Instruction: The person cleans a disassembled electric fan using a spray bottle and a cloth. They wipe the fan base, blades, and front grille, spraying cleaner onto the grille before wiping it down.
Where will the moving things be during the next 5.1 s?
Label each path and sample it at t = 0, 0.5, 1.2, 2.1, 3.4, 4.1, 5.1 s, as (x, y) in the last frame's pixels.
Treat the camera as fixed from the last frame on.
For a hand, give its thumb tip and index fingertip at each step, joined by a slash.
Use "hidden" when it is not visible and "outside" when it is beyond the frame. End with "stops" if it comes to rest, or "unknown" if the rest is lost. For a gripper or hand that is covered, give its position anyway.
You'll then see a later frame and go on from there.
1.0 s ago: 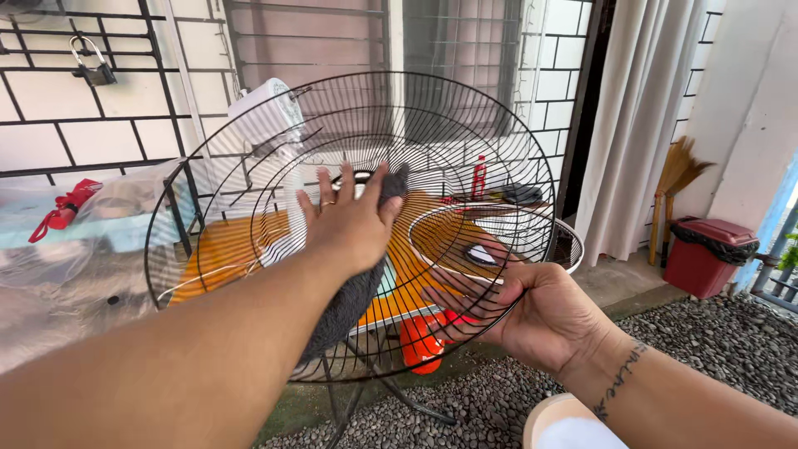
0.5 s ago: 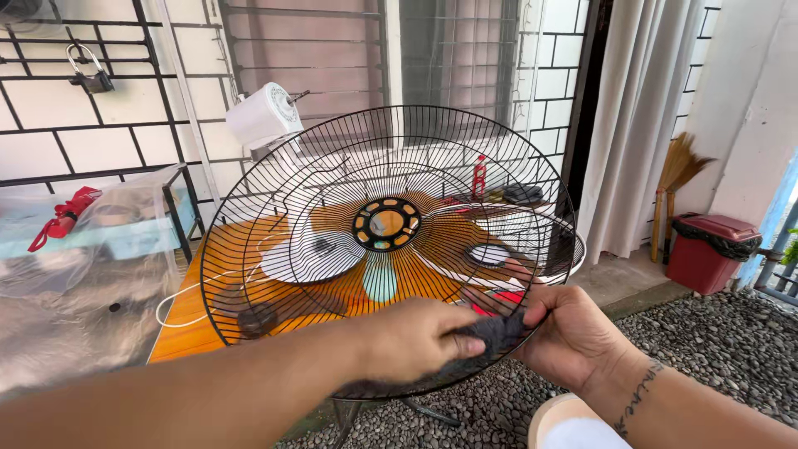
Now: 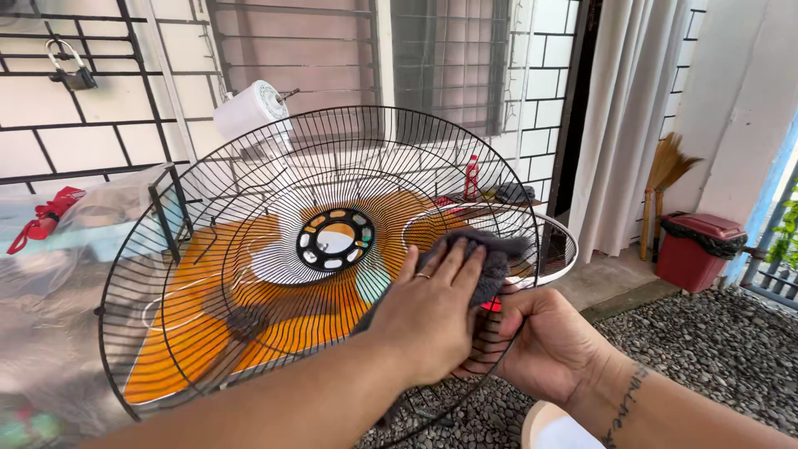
black wire fan grille: (324, 264) (341, 248) (321, 237) (323, 242) (332, 195) (304, 213) (286, 215)
dark gray cloth: (476, 264) (360, 223) (413, 298) (336, 254) (428, 228) (301, 243) (312, 238)
left hand: (463, 297)/(454, 243) (396, 196)/(378, 156) (375, 334)/(389, 283) (358, 219)/(331, 209) (416, 259)/(408, 215) (319, 217)/(290, 185) (345, 225)/(316, 186)
right hand: (501, 319)/(455, 283) (520, 297)/(473, 246) (467, 265)/(435, 222) (478, 245)/(430, 213) (443, 258)/(415, 246) (422, 268)/(385, 240) (406, 257)/(365, 225)

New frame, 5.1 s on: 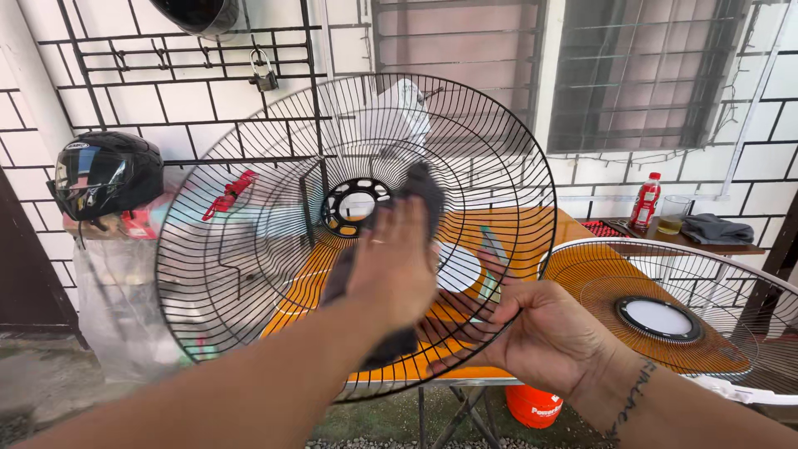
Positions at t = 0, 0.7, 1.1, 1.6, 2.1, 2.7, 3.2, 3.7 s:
black wire fan grille: (357, 231) (365, 233) (367, 236) (371, 207) (382, 212) (377, 238) (322, 217) (350, 204)
dark gray cloth: (397, 256) (449, 257) (479, 279) (351, 227) (363, 252) (364, 310) (365, 259) (472, 250)
left hand: (434, 246)/(410, 197) (419, 288)/(433, 255) (480, 329)/(485, 297) (387, 201)/(363, 159) (384, 208)/(354, 183) (410, 247)/(391, 207) (391, 179)/(347, 166) (480, 280)/(476, 233)
right hand: (491, 307)/(448, 254) (496, 309)/(456, 274) (504, 306)/(462, 279) (523, 272)/(497, 230) (531, 267)/(498, 225) (534, 292)/(491, 245) (523, 244)/(507, 230) (479, 293)/(455, 278)

